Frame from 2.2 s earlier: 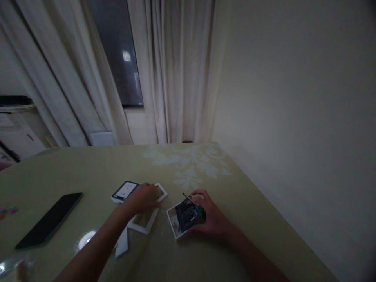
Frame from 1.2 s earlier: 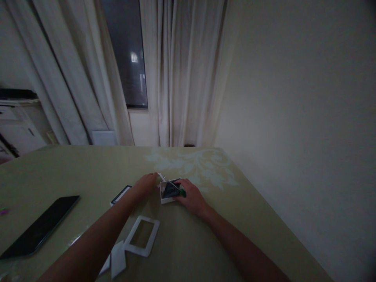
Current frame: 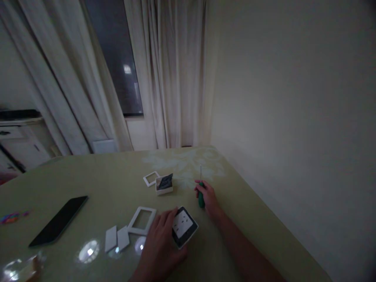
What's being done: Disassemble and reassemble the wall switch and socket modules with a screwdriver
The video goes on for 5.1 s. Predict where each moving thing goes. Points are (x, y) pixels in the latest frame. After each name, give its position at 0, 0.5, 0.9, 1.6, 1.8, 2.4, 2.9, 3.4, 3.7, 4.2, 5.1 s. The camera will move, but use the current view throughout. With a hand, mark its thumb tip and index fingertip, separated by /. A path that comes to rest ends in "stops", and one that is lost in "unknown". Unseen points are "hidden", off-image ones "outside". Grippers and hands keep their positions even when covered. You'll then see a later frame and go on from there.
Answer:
green-handled screwdriver: (201, 188) (198, 190) (198, 190) (195, 188) (194, 181) (183, 186) (179, 188) (175, 189) (171, 191) (171, 195) (168, 197)
black and white socket module: (183, 226) (178, 239) (178, 239) (181, 245) (178, 244) (172, 228) (172, 230) (172, 230) (172, 229) (171, 228) hidden
wide white cover frame: (142, 220) (144, 221) (142, 205) (138, 202) stops
left hand: (179, 244)/(180, 210) (140, 240)/(140, 215) (134, 214)/(138, 206) (180, 265)/(186, 217) (172, 260)/(180, 216) (168, 237)/(169, 208) stops
right hand: (194, 183)/(194, 181) (192, 184)/(192, 183) (192, 185)/(192, 185) (195, 185)/(191, 181) (195, 184)/(197, 181) (183, 175)/(184, 175) (177, 180)/(178, 179) (169, 189)/(173, 188) (167, 192)/(169, 194) (168, 194)/(169, 195) (169, 195)/(168, 198)

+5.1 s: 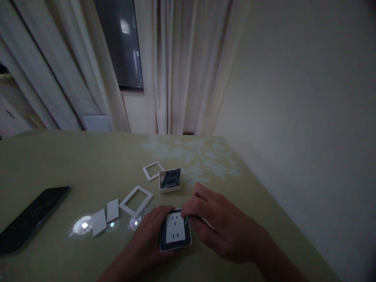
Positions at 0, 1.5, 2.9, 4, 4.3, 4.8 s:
green-handled screwdriver: (186, 219) (196, 207) (200, 219) (208, 220) (216, 207) (186, 211)
black and white socket module: hidden (175, 228) (184, 234) (183, 237) (183, 237) (183, 242)
right hand: (189, 217)/(185, 218) (186, 205)/(193, 207) (196, 217)/(192, 203) (198, 210)/(204, 199) (201, 201)/(208, 204) (182, 197)/(185, 203)

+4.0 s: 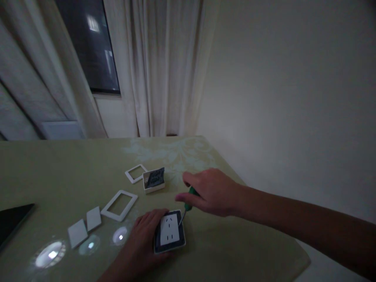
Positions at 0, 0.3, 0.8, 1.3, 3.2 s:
green-handled screwdriver: (189, 204) (192, 189) (169, 200) (170, 196) (164, 200)
right hand: (179, 197)/(185, 189) (180, 187)/(186, 189) (165, 189)/(168, 194) (168, 186)/(171, 192) (157, 205)/(158, 202)

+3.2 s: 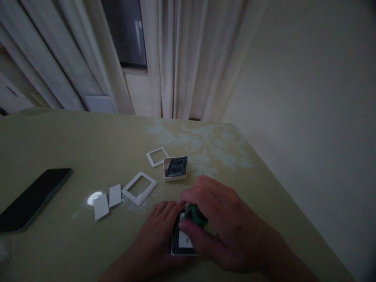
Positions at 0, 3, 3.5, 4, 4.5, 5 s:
green-handled screwdriver: (192, 215) (177, 239) (181, 225) (182, 224) (179, 210) (186, 214)
right hand: (181, 222)/(182, 213) (172, 242)/(155, 213) (179, 227)/(161, 204) (189, 234)/(152, 203) (173, 223)/(162, 181) (173, 225)/(161, 184)

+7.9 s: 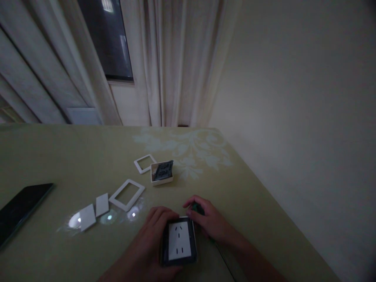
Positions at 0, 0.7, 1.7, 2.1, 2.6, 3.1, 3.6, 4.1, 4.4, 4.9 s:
green-handled screwdriver: (210, 235) (213, 231) (202, 199) (202, 200) (192, 202) (199, 200) (201, 184) (194, 195) (192, 198) (193, 195)
black and white socket module: (179, 240) (177, 238) (176, 231) (176, 231) (177, 230) (177, 229) (176, 235) (178, 239) (178, 233) (179, 231)
left hand: (173, 262)/(182, 222) (172, 262)/(179, 218) (172, 251)/(176, 210) (171, 250)/(177, 211) (173, 248)/(178, 210) (171, 249)/(177, 210) (164, 254)/(178, 215) (172, 260)/(178, 216) (174, 256)/(175, 215) (175, 249)/(180, 213)
right hand: (185, 210)/(185, 208) (195, 197)/(191, 195) (212, 169)/(208, 183) (209, 180)/(200, 192) (190, 207)/(184, 197) (198, 192)/(190, 178) (203, 186)/(208, 188) (189, 235)/(183, 203) (189, 274)/(180, 209) (189, 264)/(183, 210)

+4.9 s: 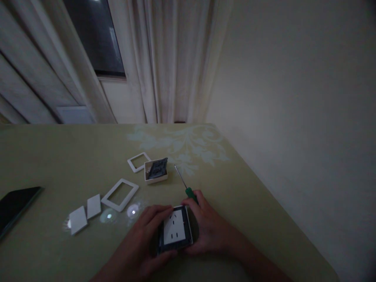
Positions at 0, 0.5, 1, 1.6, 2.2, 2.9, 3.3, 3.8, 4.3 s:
green-handled screwdriver: (189, 192) (191, 191) (189, 191) (190, 190) (196, 181) (223, 201) (219, 204) (216, 202) (221, 208)
black and white socket module: (175, 229) (176, 223) (174, 226) (173, 223) (173, 227) (172, 221) stops
left hand: (171, 247)/(175, 211) (166, 242)/(177, 216) (166, 245)/(171, 213) (160, 242)/(164, 207) (159, 247)/(162, 212) (161, 237)/(160, 205) stops
right hand: (185, 261)/(179, 207) (183, 259)/(182, 202) (181, 258)/(179, 204) (180, 253)/(179, 202) (200, 201)/(191, 184) (237, 192)/(238, 190) (229, 195)/(230, 193) (226, 199)/(230, 188) (232, 208)/(236, 193)

